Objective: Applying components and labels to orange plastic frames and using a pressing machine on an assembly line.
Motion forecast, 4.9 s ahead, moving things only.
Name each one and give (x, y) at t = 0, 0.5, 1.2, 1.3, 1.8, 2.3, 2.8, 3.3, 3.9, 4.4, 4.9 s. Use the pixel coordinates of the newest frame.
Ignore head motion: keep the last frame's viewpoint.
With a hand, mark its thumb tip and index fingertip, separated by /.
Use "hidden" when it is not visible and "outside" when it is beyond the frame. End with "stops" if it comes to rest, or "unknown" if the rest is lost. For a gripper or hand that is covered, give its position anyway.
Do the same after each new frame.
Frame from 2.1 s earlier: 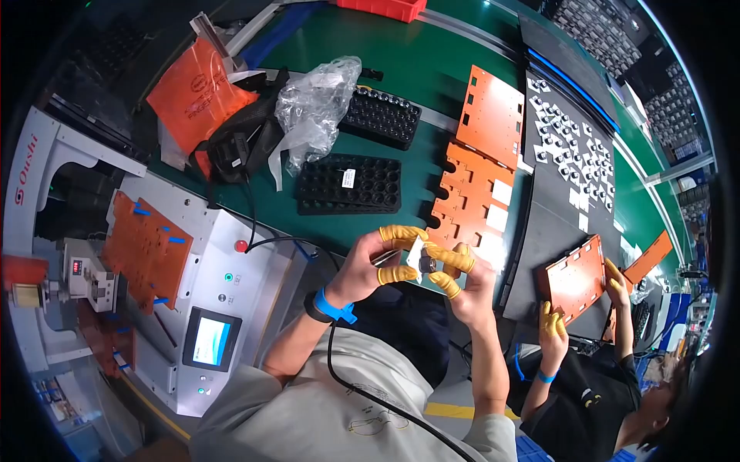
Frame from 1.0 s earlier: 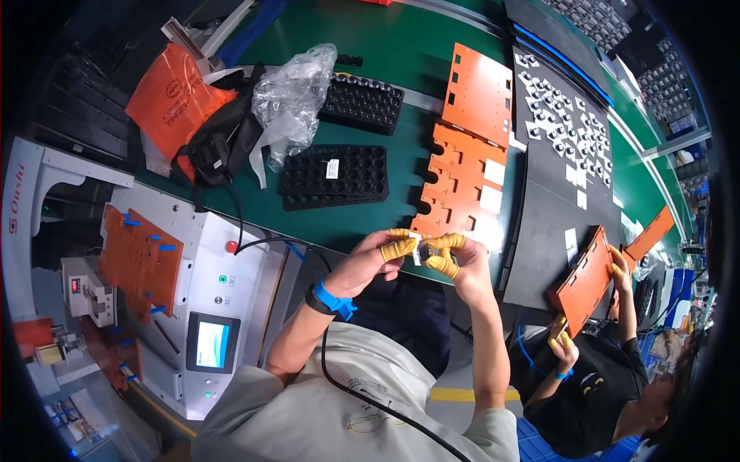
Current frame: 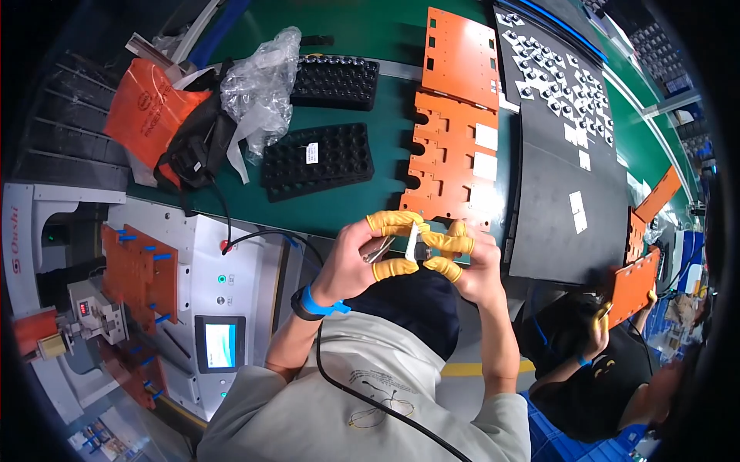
small white square plate: (412, 243) (409, 241) (401, 189) (407, 182) (408, 160) (404, 113) (420, 122) (423, 121) (422, 124) (430, 123) (428, 118)
small black lens component: (422, 251) (422, 247) (415, 195) (420, 186) hidden hidden hidden hidden hidden hidden hidden
left hand: (413, 266)/(413, 220) (409, 247)/(414, 220) (403, 196)/(400, 179) (418, 192)/(407, 168) (394, 159)/(411, 166) (398, 107)/(383, 111) (415, 115)/(399, 119) (419, 114)/(401, 120) (418, 119)/(402, 125) (418, 117)/(403, 108) (326, 134)/(366, 148)
right hand: (424, 264)/(428, 236) (422, 261)/(428, 235) (417, 222)/(428, 198) (425, 202)/(436, 183) (411, 178)/(424, 157) (429, 200)/(449, 159) (433, 229)/(447, 194) (512, 198)/(517, 193) (497, 208)/(492, 206) (495, 201)/(513, 202) (344, 180)/(337, 150)

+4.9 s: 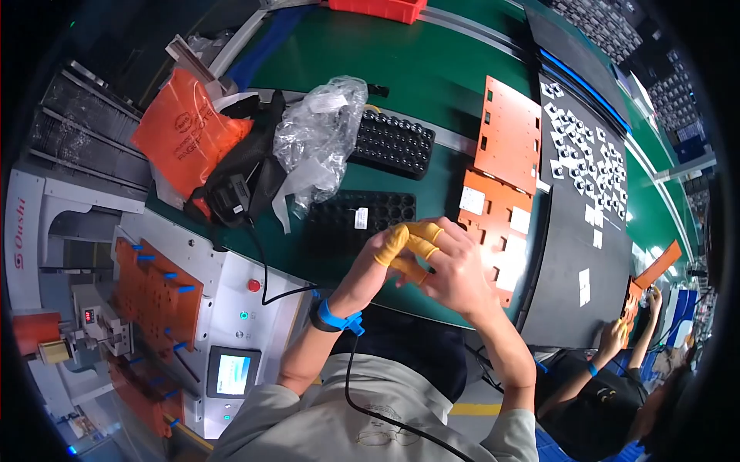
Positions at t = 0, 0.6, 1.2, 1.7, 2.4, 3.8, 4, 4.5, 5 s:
small white square plate: hidden (362, 227) (377, 248) (398, 238) (438, 306) (466, 266) (457, 230) stops
small black lens component: hidden hidden hidden (428, 205) (441, 296) hidden hidden hidden hidden
left hand: (395, 223)/(423, 234) (361, 236)/(380, 220) (369, 263)/(383, 229) (382, 250)/(393, 216) (437, 320)/(430, 270) (451, 259)/(442, 256) (442, 221)/(428, 220) (444, 221)/(432, 220) (454, 223)/(437, 227)
right hand: (401, 265)/(401, 238) (374, 139)/(377, 128) (357, 121)/(365, 119) (427, 211)/(434, 203) (446, 307)/(449, 280) (475, 281)/(477, 262) (482, 287)/(493, 266) (476, 294)/(487, 273) (463, 291)/(472, 269)

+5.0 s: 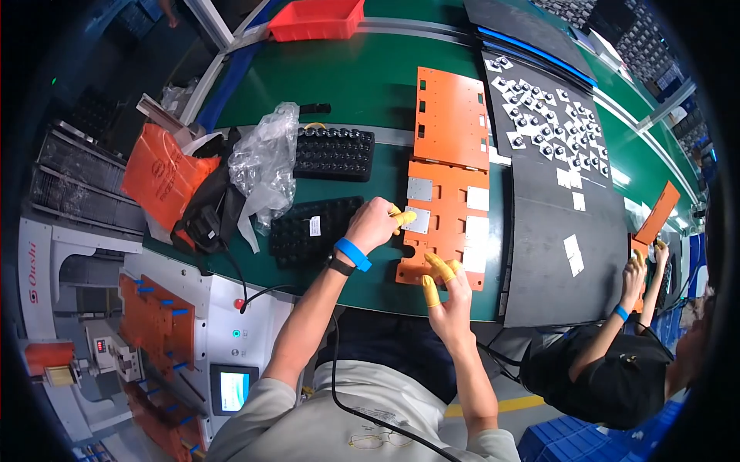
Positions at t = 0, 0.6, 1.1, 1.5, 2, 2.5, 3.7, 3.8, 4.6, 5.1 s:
small white square plate: hidden hidden hidden hidden (283, 219) (313, 217) (352, 250) (353, 249) (377, 257) (407, 279)
small black lens component: hidden hidden hidden hidden hidden hidden (364, 248) (363, 248) (382, 250) (410, 270)
left hand: (411, 216)/(397, 224) (409, 217)/(397, 221) (304, 183)/(287, 166) (290, 193)/(280, 175) (269, 207)/(289, 182) (292, 209)/(315, 185) (366, 274)/(353, 216) (366, 273)/(353, 217) (381, 264)/(382, 223) (398, 278)/(413, 258)
right hand: (425, 280)/(429, 256) (399, 278)/(400, 256) (313, 151)/(313, 146) (293, 142)/(295, 143) (302, 147)/(318, 143) (335, 172)/(341, 170) (369, 255)/(365, 232) (368, 258)/(365, 233) (387, 268)/(388, 242) (406, 281)/(415, 261)

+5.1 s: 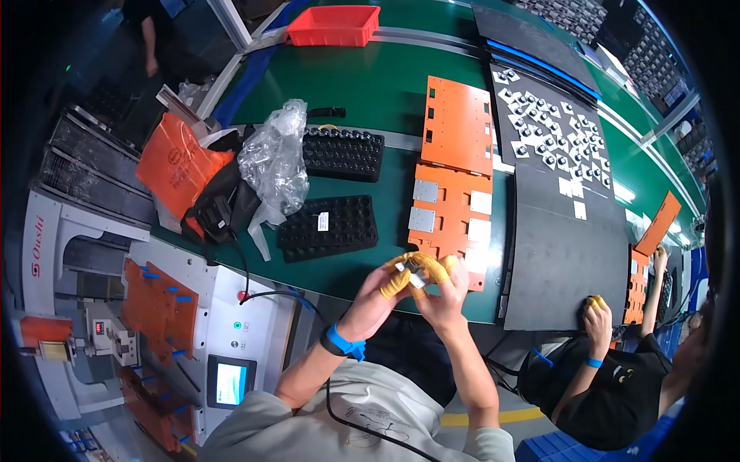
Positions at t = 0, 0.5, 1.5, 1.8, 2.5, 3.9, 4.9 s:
orange hinged fixture: (454, 180) (454, 180) (454, 180) (456, 179) (454, 225) (458, 223) (453, 229)
small white square plate: (410, 275) (408, 294) (417, 250) (420, 249) hidden hidden hidden
small black lens component: (414, 267) (409, 288) hidden hidden hidden hidden hidden
left hand: (402, 272)/(417, 255) (406, 299)/(406, 284) (415, 249)/(398, 251) (418, 248)/(402, 252) (401, 281)/(385, 266) (430, 289)/(413, 271) (422, 289)/(397, 269)
right hand: (409, 278)/(419, 257) (413, 302)/(414, 280) (502, 174)/(513, 159) (479, 125)/(485, 136) (472, 257)/(484, 225) (495, 271)/(490, 253) (480, 281)/(477, 274)

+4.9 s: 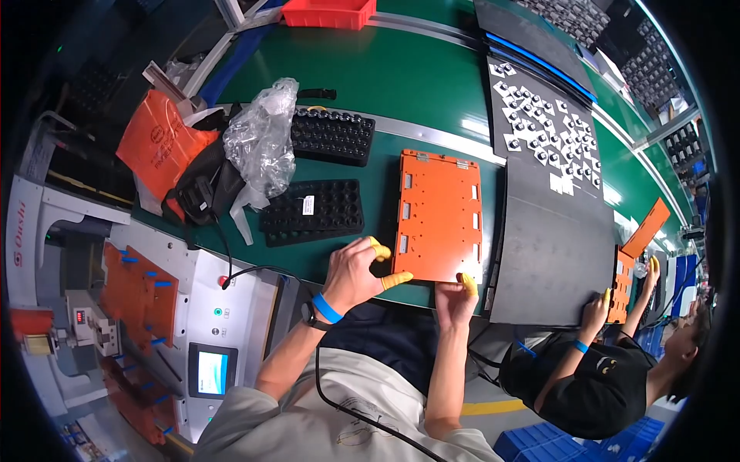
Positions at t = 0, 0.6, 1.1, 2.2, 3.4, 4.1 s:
orange hinged fixture: (439, 217) (436, 214) (293, 188) (126, 298) (121, 295) (120, 292)
left hand: (408, 278)/(382, 256) (407, 274)/(400, 266) (321, 346)/(290, 290) (143, 336)/(141, 336) (135, 335)/(136, 340) (134, 330)/(128, 340)
right hand: (466, 271)/(463, 265) (459, 274)/(462, 263) (408, 286)/(378, 241) (130, 296)/(130, 287) (140, 296)/(138, 303) (238, 291)/(223, 301)

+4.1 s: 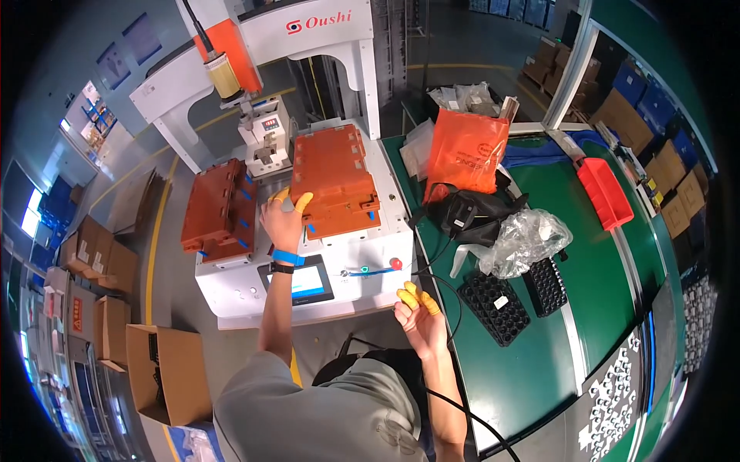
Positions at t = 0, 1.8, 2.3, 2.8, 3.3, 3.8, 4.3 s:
orange hinged fixture: (215, 208) (218, 204) (225, 197) (226, 236) (523, 331) (540, 377) (539, 390)
left hand: (307, 198)/(288, 192) (202, 220)/(212, 238) (195, 203)/(189, 196) (200, 260)/(200, 236) (493, 318)/(504, 300) (521, 371)/(527, 362) (502, 372)/(511, 359)
right hand: (425, 293)/(406, 283) (388, 298)/(397, 272) (396, 296)/(403, 273) (456, 343)/(456, 326) (449, 416)/(512, 392) (489, 402)/(523, 399) (493, 421)/(521, 406)

